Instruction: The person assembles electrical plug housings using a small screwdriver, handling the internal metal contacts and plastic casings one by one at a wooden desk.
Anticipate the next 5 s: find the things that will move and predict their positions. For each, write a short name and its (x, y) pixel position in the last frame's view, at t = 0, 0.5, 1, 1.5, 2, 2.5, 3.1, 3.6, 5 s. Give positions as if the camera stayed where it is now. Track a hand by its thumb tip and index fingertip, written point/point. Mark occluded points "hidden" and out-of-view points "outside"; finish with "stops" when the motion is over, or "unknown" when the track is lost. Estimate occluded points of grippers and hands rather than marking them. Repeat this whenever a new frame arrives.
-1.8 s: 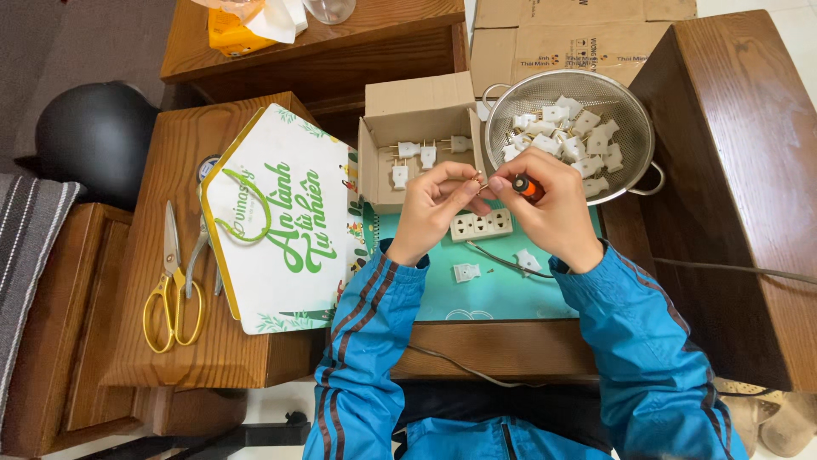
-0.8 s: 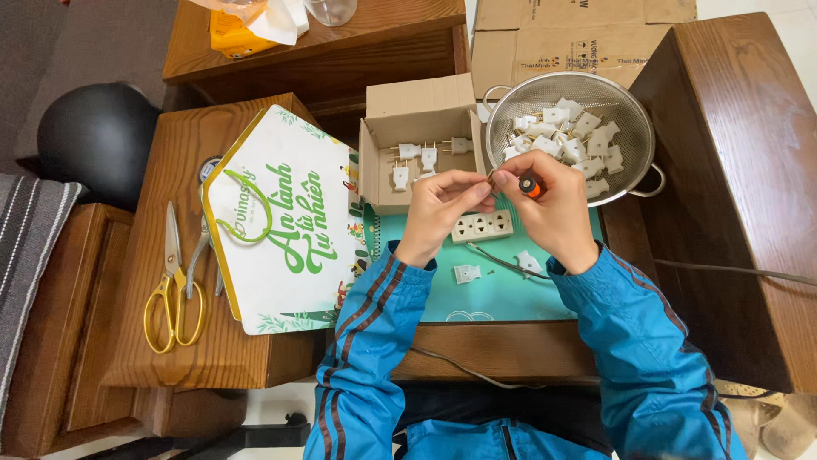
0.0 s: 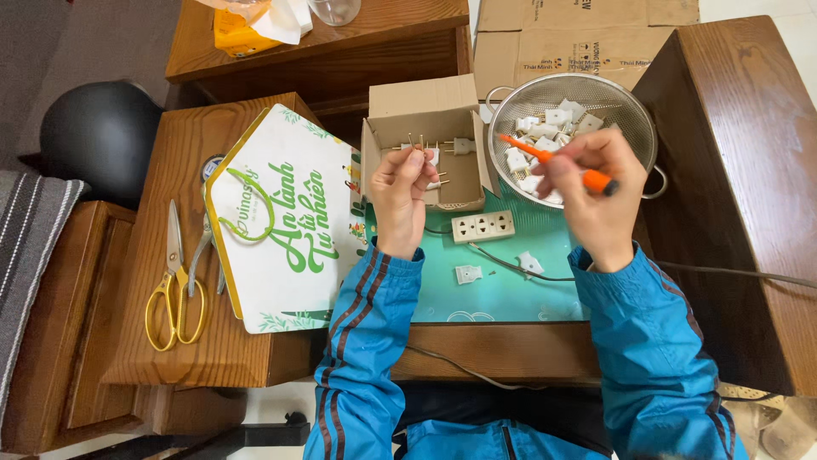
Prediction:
orange screwdriver: (562, 165) (530, 186) (518, 185) (516, 185) (512, 186) (509, 185) (506, 181) (509, 178) (504, 149)
brass plug pins: (416, 143) (430, 149) (435, 151) (437, 149) (437, 150) (433, 149) (432, 146) (435, 149) (492, 179)
left hand: (418, 155)/(417, 148) (429, 161)/(430, 153) (435, 164)/(434, 155) (436, 162)/(435, 152) (438, 161)/(433, 153) (436, 160)/(430, 153) (434, 157)/(432, 146) (434, 160)/(433, 149) (490, 186)/(491, 169)
right hand: (547, 156)/(556, 154) (523, 182)/(532, 176) (512, 182)/(523, 177) (502, 188)/(509, 178) (509, 186)/(510, 176) (501, 189)/(498, 175) (502, 184)/(505, 167) (509, 174)/(512, 170) (494, 180)/(492, 180)

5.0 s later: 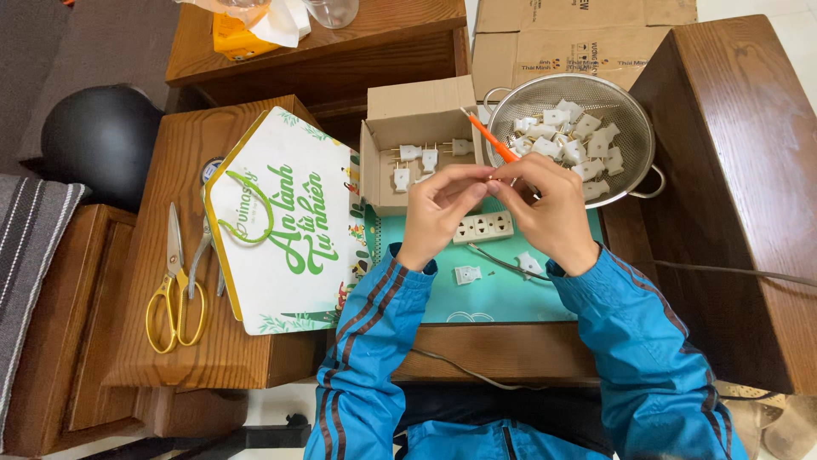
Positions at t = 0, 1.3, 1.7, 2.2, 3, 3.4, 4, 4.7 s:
orange screwdriver: (502, 149) (507, 149) (494, 163) (490, 166) (511, 145) (519, 188) (510, 191) (518, 192)
brass plug pins: (490, 179) (492, 195) (490, 194) (494, 198) (457, 184) (440, 178) (448, 185) (455, 182)
left hand: (487, 186)/(489, 169) (488, 189)/(487, 183) (500, 206)/(503, 198) (498, 209)/(502, 205) (457, 182)/(460, 175) (432, 177)/(433, 175) (446, 184)/(445, 179) (457, 180)/(455, 178)
right hand: (492, 180)/(490, 180) (501, 174)/(497, 178) (493, 183)/(490, 193) (495, 182)/(487, 200) (525, 168)/(507, 149) (519, 191)/(508, 180) (519, 194)/(511, 185) (520, 193)/(517, 187)

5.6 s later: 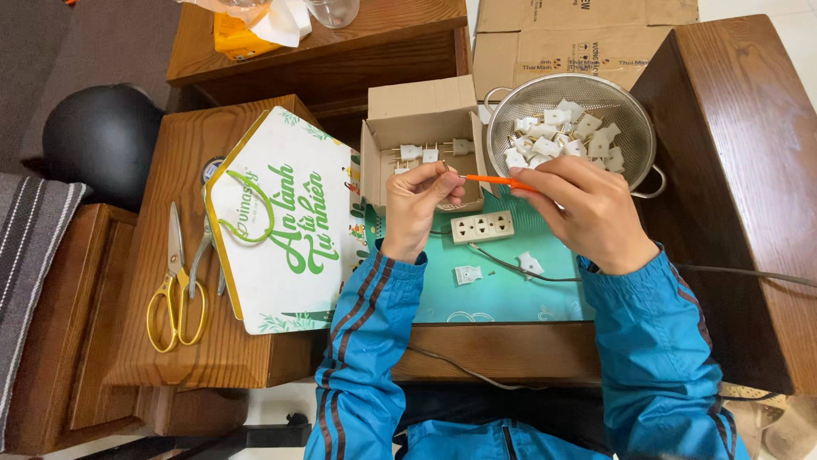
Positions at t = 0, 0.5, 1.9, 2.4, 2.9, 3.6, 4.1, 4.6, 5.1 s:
orange screwdriver: (514, 183) (518, 184) (521, 180) (531, 185) (525, 190) (572, 181) stops
brass plug pins: (453, 175) (459, 174) (458, 171) (431, 150) (495, 191) (532, 162) stops
left hand: (456, 174)/(457, 172) (459, 176)/(462, 170) (459, 173)/(461, 167) (431, 157)/(437, 149) (496, 199)/(504, 184) (532, 270)/(534, 264) (528, 276)/(521, 272) (538, 282)/(527, 267) (529, 258)/(527, 261)
right hand: (520, 182)/(516, 180) (523, 185)/(520, 182) (524, 182)/(515, 174) (552, 185)/(556, 203) (499, 191)/(493, 187) (536, 158)/(533, 157) (532, 165)/(527, 163) stops

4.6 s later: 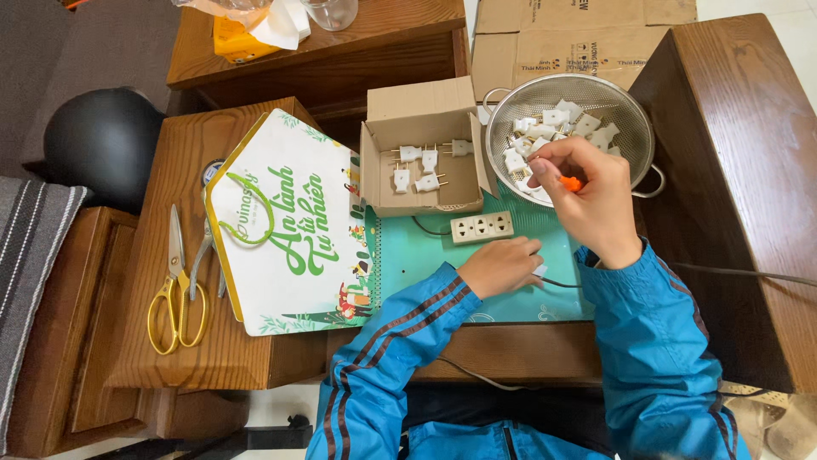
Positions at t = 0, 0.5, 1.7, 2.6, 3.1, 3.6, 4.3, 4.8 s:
white plug casing half: (539, 271) (537, 270) (547, 222) (528, 212) (528, 187) (495, 192) (474, 176) (483, 178)
left hand: (538, 282)/(527, 268) (530, 259)/(528, 261) (540, 224)/(551, 225) (523, 218)/(524, 206) (513, 207)/(518, 200) (483, 193)/(490, 184) (472, 188)/(467, 176) (484, 191)/(480, 178)

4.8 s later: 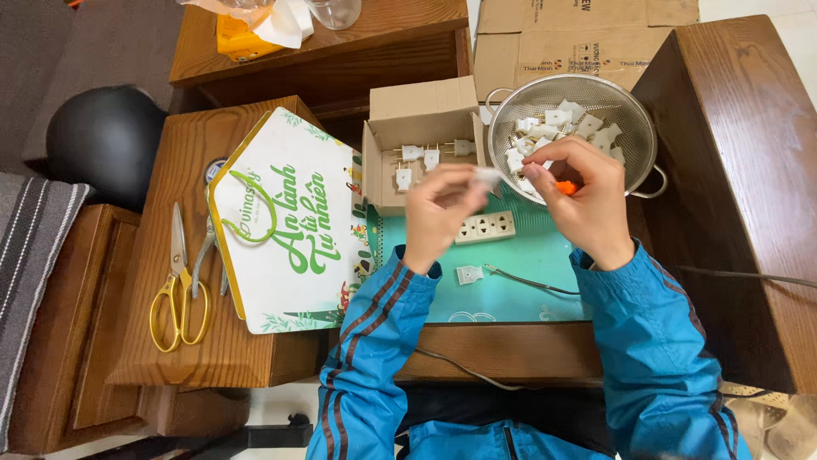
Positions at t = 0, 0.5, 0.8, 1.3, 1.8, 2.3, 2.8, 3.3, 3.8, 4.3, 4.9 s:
orange screwdriver: (564, 188) (556, 183) (547, 175) (551, 174) (508, 239) (461, 273) (455, 279) (455, 275) (471, 238) (487, 210) (498, 195)
brass plug pins: (523, 164) (515, 170) (506, 169) (509, 169) hidden hidden hidden hidden hidden hidden hidden
white plug casing half: (486, 178) (502, 193) (483, 176) (487, 178) (440, 159) (425, 156) (433, 169) (412, 236) (435, 265) (451, 268) (453, 269)
white plug casing half: (470, 275) (470, 275) (470, 275) (470, 275) (470, 275) (466, 278) (466, 279) (466, 280) (467, 247) (472, 219) (479, 199)
left hand: (487, 191)/(483, 178) (502, 201)/(502, 192) (484, 177)/(484, 169) (489, 181)/(486, 172) (439, 164)/(443, 154) (424, 160)/(428, 151) (433, 177)/(426, 166) (407, 244)/(405, 236) (434, 271)/(434, 266) (453, 279)/(450, 272) (434, 247)/(451, 237)
right hand: (527, 161)/(525, 162) (527, 166)/(524, 163) (516, 164)/(514, 159) (513, 164)/(516, 160) (494, 244)/(489, 241) (473, 279)/(475, 267) (472, 283)/(470, 271) (470, 282)/(474, 269) (474, 251)/(475, 243) (484, 225)/(484, 211) (484, 209)/(489, 194)

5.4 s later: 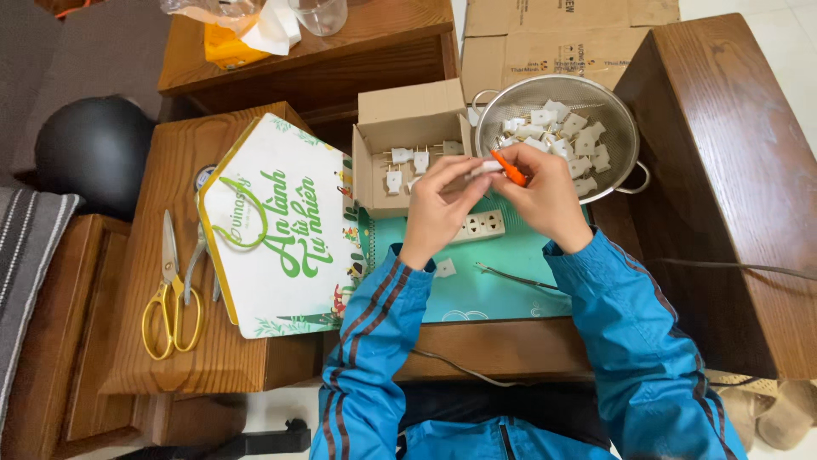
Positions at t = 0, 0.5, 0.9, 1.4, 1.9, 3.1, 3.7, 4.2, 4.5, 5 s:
orange screwdriver: (509, 169) (502, 181) (596, 142) (528, 172) (533, 173) (543, 181) (529, 190) (511, 192) (507, 190) (508, 179)
brass plug pins: hidden hidden hidden (495, 176) (497, 180) (498, 197) (510, 225) (509, 217) (505, 213) (500, 206)
white plug casing half: (486, 167) (470, 160) (467, 164) (480, 178) (482, 183) (476, 190) (489, 212) (487, 207) (484, 202) (478, 197)
left hand: (487, 182)/(483, 162) (468, 168)/(467, 159) (470, 170)/(474, 161) (484, 184)/(482, 171) (489, 191)/(489, 176) (493, 201)/(492, 180) (503, 229)/(506, 209) (502, 220)/(505, 201) (499, 216)/(502, 196) (493, 209)/(492, 191)
right hand: (490, 178)/(494, 162) (482, 188)/(485, 157) (553, 141)/(563, 151) (494, 175)/(503, 174) (492, 172)/(501, 173) (507, 163)/(496, 166) (501, 205)/(499, 206) (504, 201)/(499, 195) (507, 198)/(499, 192) (498, 186)/(492, 179)

